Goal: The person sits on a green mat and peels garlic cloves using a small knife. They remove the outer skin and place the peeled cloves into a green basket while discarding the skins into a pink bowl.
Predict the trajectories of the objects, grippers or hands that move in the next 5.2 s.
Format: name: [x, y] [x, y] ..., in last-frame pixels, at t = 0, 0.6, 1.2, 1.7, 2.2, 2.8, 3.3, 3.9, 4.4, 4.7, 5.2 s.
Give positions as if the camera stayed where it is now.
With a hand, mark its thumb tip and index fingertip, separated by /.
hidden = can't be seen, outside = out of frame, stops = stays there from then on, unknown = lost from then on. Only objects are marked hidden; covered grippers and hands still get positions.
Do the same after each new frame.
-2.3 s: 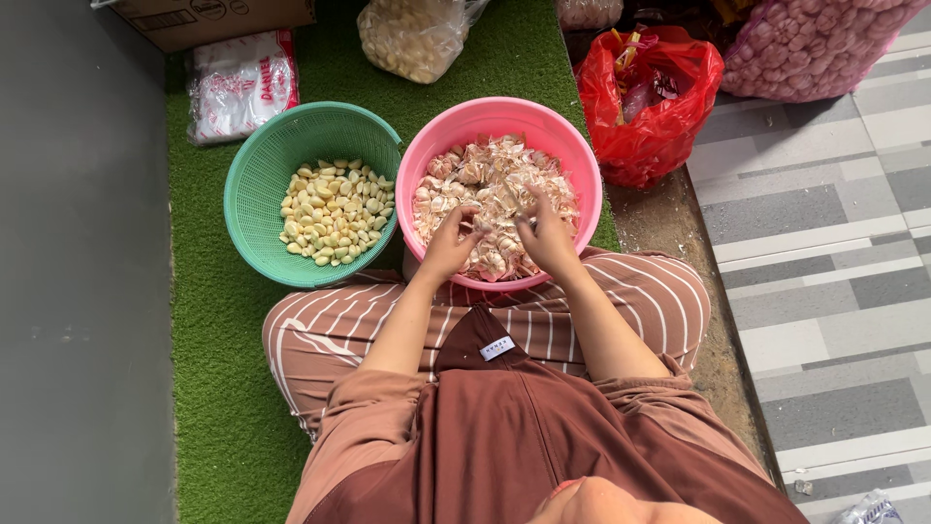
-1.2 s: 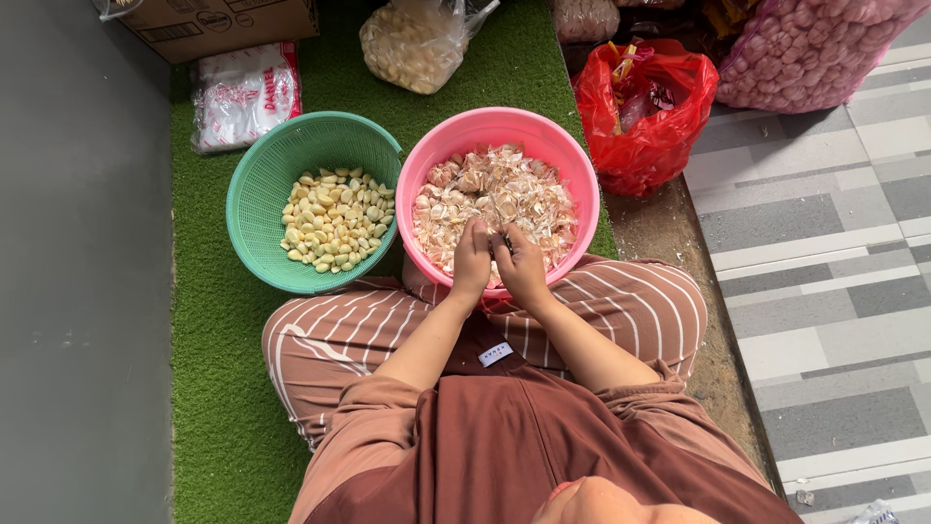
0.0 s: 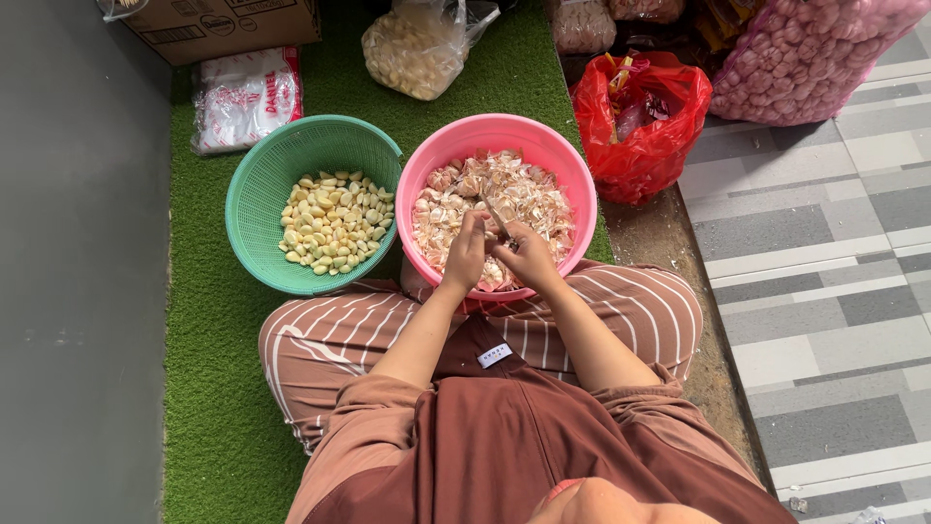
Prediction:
small knife: [502, 226] [515, 229] [509, 240] [527, 226] [525, 220] [544, 207] [493, 251] [535, 213] [485, 261] [507, 239] [502, 233]
small cluster of garlic cloves: [487, 233] [495, 233] [496, 241] [490, 239] [488, 235] [485, 254] [478, 242] [485, 250] [469, 244] [482, 253] [484, 238]
left hand: [478, 220]/[489, 220] [496, 234]/[491, 236] [505, 243]/[496, 240] [479, 226]/[490, 234] [496, 234]/[496, 230] [467, 225]/[476, 230] [463, 228]/[480, 222] [481, 231]/[484, 225] [454, 227]/[465, 219] [476, 238]/[479, 237] [485, 240]/[489, 240]
right hand: [490, 245]/[491, 232] [503, 233]/[500, 238] [502, 232]/[497, 241] [508, 223]/[509, 223] [506, 228]/[505, 228] [529, 203]/[526, 209] [480, 260]/[477, 235] [516, 216]/[517, 201] [475, 271]/[471, 247] [490, 242]/[493, 227] [491, 249]/[497, 248]

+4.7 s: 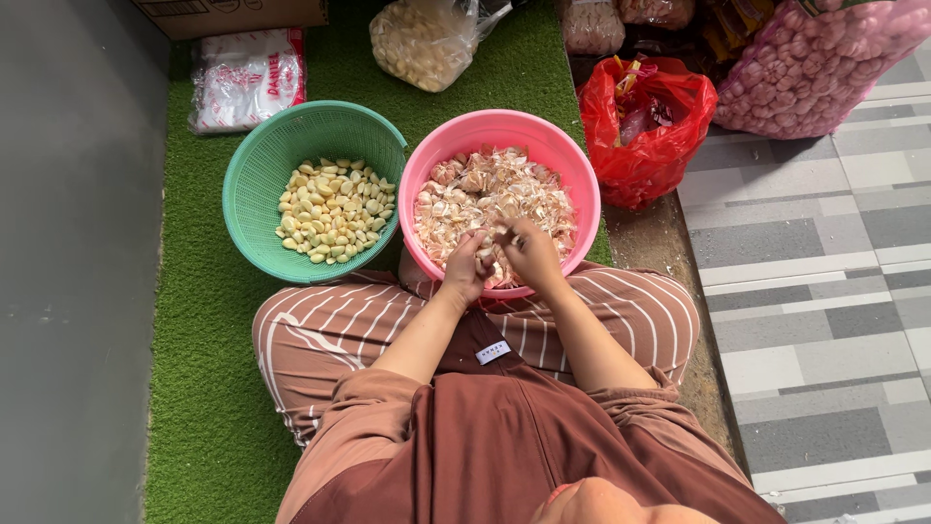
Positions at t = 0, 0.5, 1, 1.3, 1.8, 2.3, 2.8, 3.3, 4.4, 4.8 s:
small knife: [512, 237] [508, 232] [530, 224] [524, 233] [504, 234] [509, 230] [505, 232] [515, 228] [496, 232] [505, 229]
small cluster of garlic cloves: [484, 250] [488, 236] [480, 229] [478, 249] [484, 234] [488, 233] stops
right hand: [496, 240]/[499, 225] [495, 247]/[502, 246] [515, 228]/[517, 219] [511, 236]/[518, 203] [505, 245]/[506, 215] [505, 245]/[504, 227] [503, 245]/[507, 216] [505, 240]/[508, 229] [502, 251]/[503, 225] [502, 242]/[505, 220]

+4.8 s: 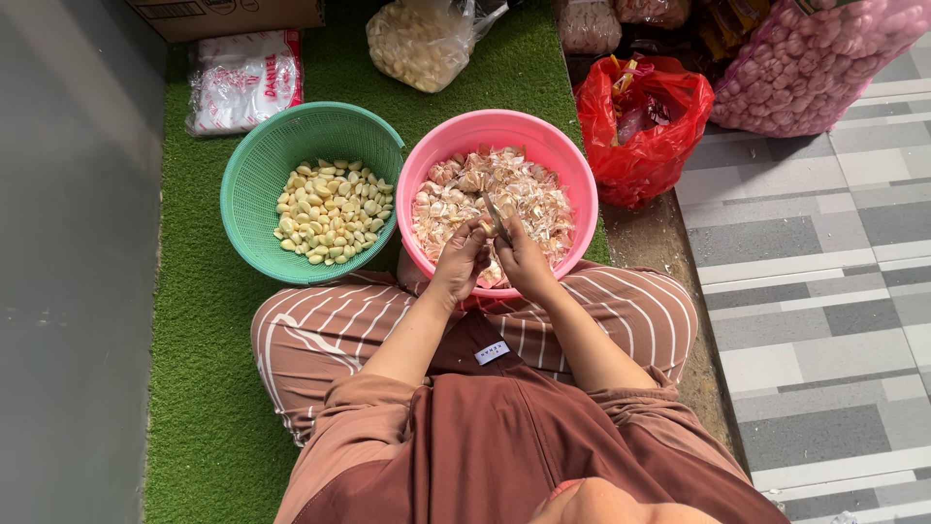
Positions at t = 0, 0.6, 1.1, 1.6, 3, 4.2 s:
small knife: [502, 230] [524, 221] [498, 243] [527, 217] [510, 232] [519, 228]
left hand: [482, 231]/[488, 221] [496, 246]/[495, 227] [492, 245]/[488, 235] [486, 235]/[486, 226] stops
right hand: [499, 242]/[502, 220] [518, 224]/[523, 210] [501, 255]/[498, 224] [522, 222]/[524, 211] [507, 243]/[506, 223] [517, 236]/[517, 217]

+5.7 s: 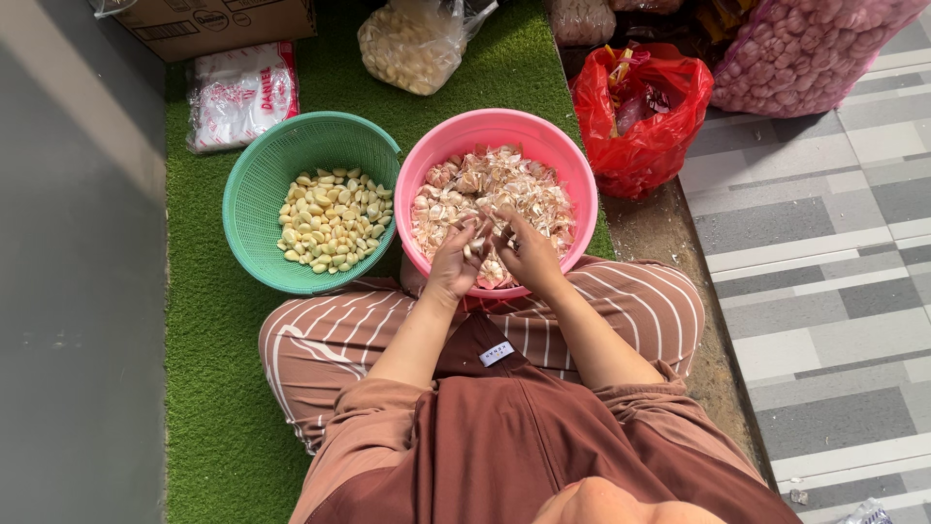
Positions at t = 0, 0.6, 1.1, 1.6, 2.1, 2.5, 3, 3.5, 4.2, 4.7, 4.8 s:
small knife: [505, 234] [498, 234] [497, 236] [508, 232] [504, 229] [510, 235] [497, 236] [515, 235] [496, 240] [520, 222] [519, 222]
left hand: [470, 227]/[469, 219] [480, 228]/[484, 227] [487, 231]/[494, 231] [495, 232]/[494, 230] [493, 238]/[491, 229] [483, 234]/[481, 224] [481, 233]/[482, 228] [481, 235]/[483, 221] [488, 238]/[483, 235] [482, 231]/[482, 224] [482, 233]/[481, 222]
right hand: [498, 245]/[500, 213] [501, 247]/[497, 223] [500, 246]/[504, 226] [503, 245]/[502, 212] [506, 243]/[507, 234] [510, 246]/[502, 213] [496, 249]/[498, 233] [504, 237]/[508, 234] [496, 252]/[493, 228] [516, 227]/[518, 214] [514, 226]/[518, 218]

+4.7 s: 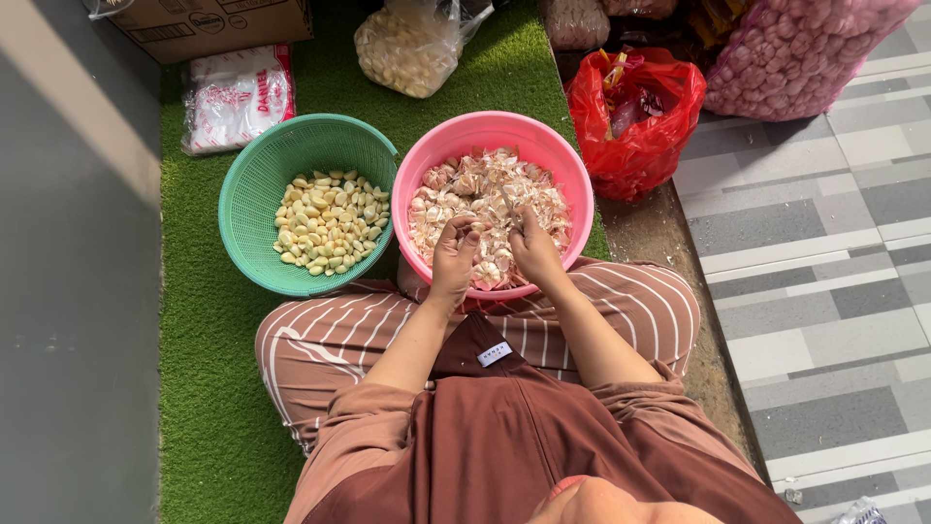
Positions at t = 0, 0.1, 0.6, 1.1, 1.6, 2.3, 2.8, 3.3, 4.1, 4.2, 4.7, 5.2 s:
small knife: [516, 223] [516, 223] [498, 241] [503, 234] [507, 237] [493, 238] [489, 239] [524, 225] [507, 234] [510, 235] [506, 226] [509, 239]
left hand: [479, 232]/[479, 225] [479, 234]/[478, 222] [483, 237]/[478, 232] [480, 234]/[482, 226] [474, 230]/[477, 222] [479, 238]/[479, 230] [474, 236]/[473, 221] [480, 244]/[474, 225] [426, 216]/[426, 207] [444, 216]/[444, 211] [489, 236]/[485, 229] [494, 245]/[496, 226]
right hand: [513, 228]/[515, 215] [511, 227]/[515, 219] [498, 252]/[494, 221] [503, 242]/[502, 223] [494, 241]/[500, 227] [495, 250]/[492, 227] [494, 250]/[493, 231] [514, 225]/[517, 226] [498, 240]/[500, 217] [500, 243]/[499, 215] [493, 237]/[497, 216] [499, 237]/[499, 243]

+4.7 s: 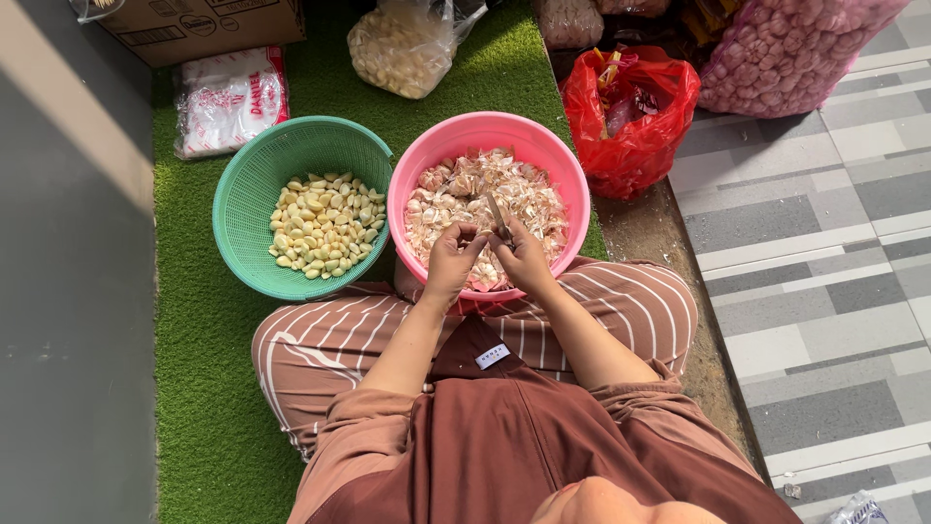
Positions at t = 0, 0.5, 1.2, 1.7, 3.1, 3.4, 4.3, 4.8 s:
small knife: [502, 229] [506, 241] [495, 238] [494, 235] [509, 232] [495, 241] stops
right hand: [490, 240]/[493, 218] [496, 239]/[495, 245] [496, 250]/[492, 226] [493, 248]/[498, 234] [497, 241]/[502, 229] [495, 252]/[491, 229] stops

